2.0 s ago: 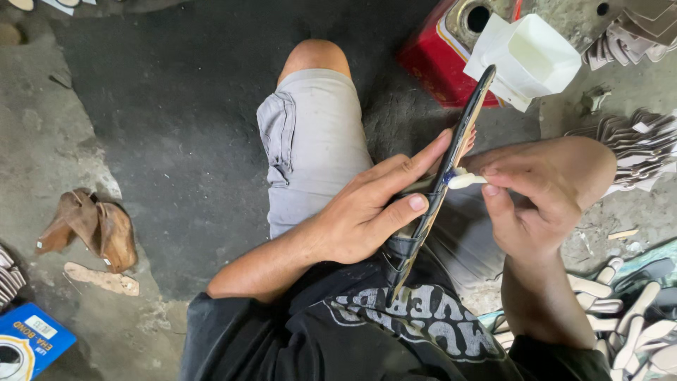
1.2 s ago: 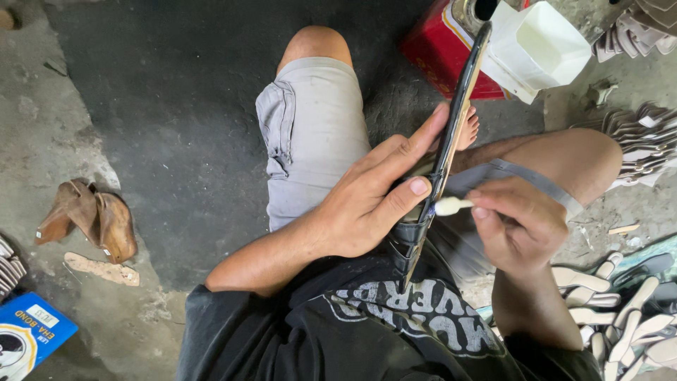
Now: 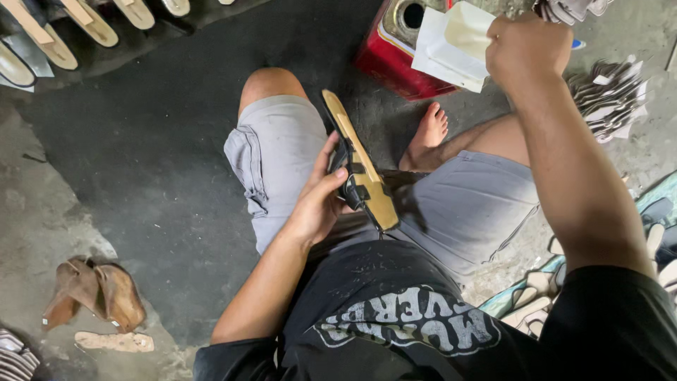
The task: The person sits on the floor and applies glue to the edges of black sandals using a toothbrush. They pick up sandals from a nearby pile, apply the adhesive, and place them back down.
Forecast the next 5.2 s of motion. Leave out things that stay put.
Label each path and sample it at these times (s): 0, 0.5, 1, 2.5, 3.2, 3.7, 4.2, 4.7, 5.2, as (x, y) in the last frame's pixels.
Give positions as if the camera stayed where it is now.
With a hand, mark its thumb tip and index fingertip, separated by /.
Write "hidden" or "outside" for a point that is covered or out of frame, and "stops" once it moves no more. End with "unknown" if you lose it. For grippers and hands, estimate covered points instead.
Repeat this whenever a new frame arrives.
blue and white toothbrush: (545, 44) (457, 158) (419, 190) (451, 102) (501, 87) (478, 145) (468, 163) (442, 157) (436, 164)
black multi-strap sandal: (358, 164) (361, 133) (368, 132) (374, 166) (418, 140) outside outside outside outside
left hand: (341, 171)/(335, 135) (357, 175)/(342, 110) (372, 188)/(355, 117) (402, 201)/(354, 132) (370, 182)/(378, 118) (164, 13)/outside unknown
right hand: (506, 42)/(501, 40) (462, 155)/(461, 147) (422, 186)/(426, 180) (462, 137)/(431, 107) (496, 128)/(464, 103) (465, 149)/(456, 146) (452, 159)/(450, 163) (424, 161)/(421, 155) (412, 168)/(414, 163)

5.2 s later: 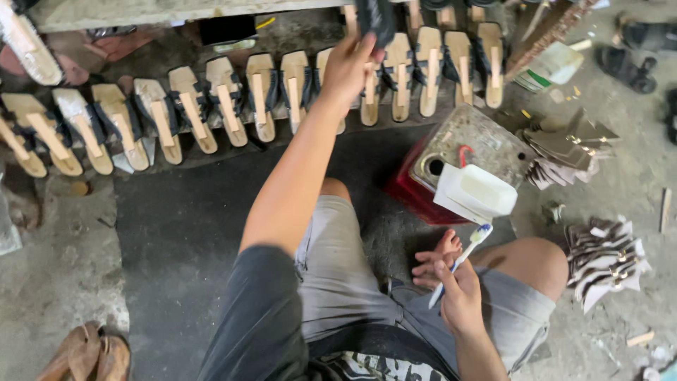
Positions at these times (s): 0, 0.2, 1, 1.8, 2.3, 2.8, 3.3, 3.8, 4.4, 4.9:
blue and white toothbrush: (460, 262) (466, 236) (490, 186) (476, 231) (442, 248) (446, 260) (445, 254) (448, 258) (456, 254) (455, 263)
black wide-strap sandal: (374, 19) (437, 133) (388, 253) (403, 218) (409, 221) (414, 225) (422, 237) (420, 237) (424, 253) (422, 264)
left hand: (373, 41)/(379, 49) (402, 207)/(404, 216) (361, 231)/(366, 211) (402, 254)/(382, 222) (411, 262)/(403, 238) (415, 266)/(404, 238) (419, 280)/(409, 237) (424, 283)/(411, 223) (423, 297)/(417, 224) (417, 298)/(420, 226)
right hand: (440, 262)/(441, 259) (449, 240)/(450, 237) (482, 194)/(493, 184) (480, 235)/(480, 222) (445, 252)/(448, 243) (444, 263)/(448, 255) (447, 257)/(451, 251) (448, 259)/(453, 252) (458, 256)/(464, 251) (458, 261)/(463, 254)

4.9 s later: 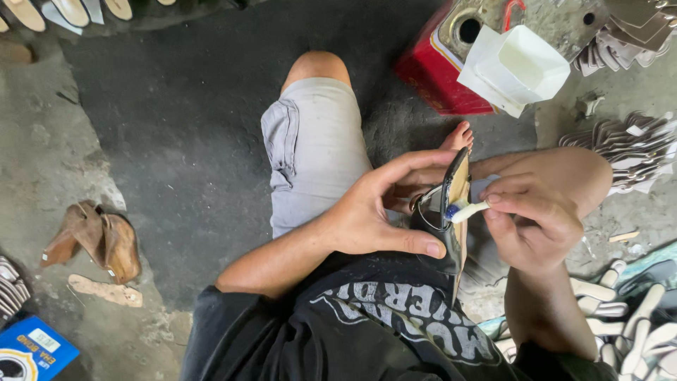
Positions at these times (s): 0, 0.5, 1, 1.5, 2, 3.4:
blue and white toothbrush: (483, 205) (588, 243) (563, 64) (505, 162) (469, 196) (479, 199)
black wide-strap sandal: (450, 217) (443, 209) (397, 192) (410, 168) (420, 168) (419, 157)
left hand: (435, 254)/(449, 159) (422, 189)/(435, 137) (384, 175)/(369, 143) (403, 172)/(383, 98) (417, 179)/(394, 91) (416, 171)/(378, 84)
right hand: (487, 202)/(497, 197) (604, 242)/(571, 224) (537, 65)/(529, 62) (508, 162)/(505, 152) (474, 193)/(478, 186) (482, 196)/(486, 190)

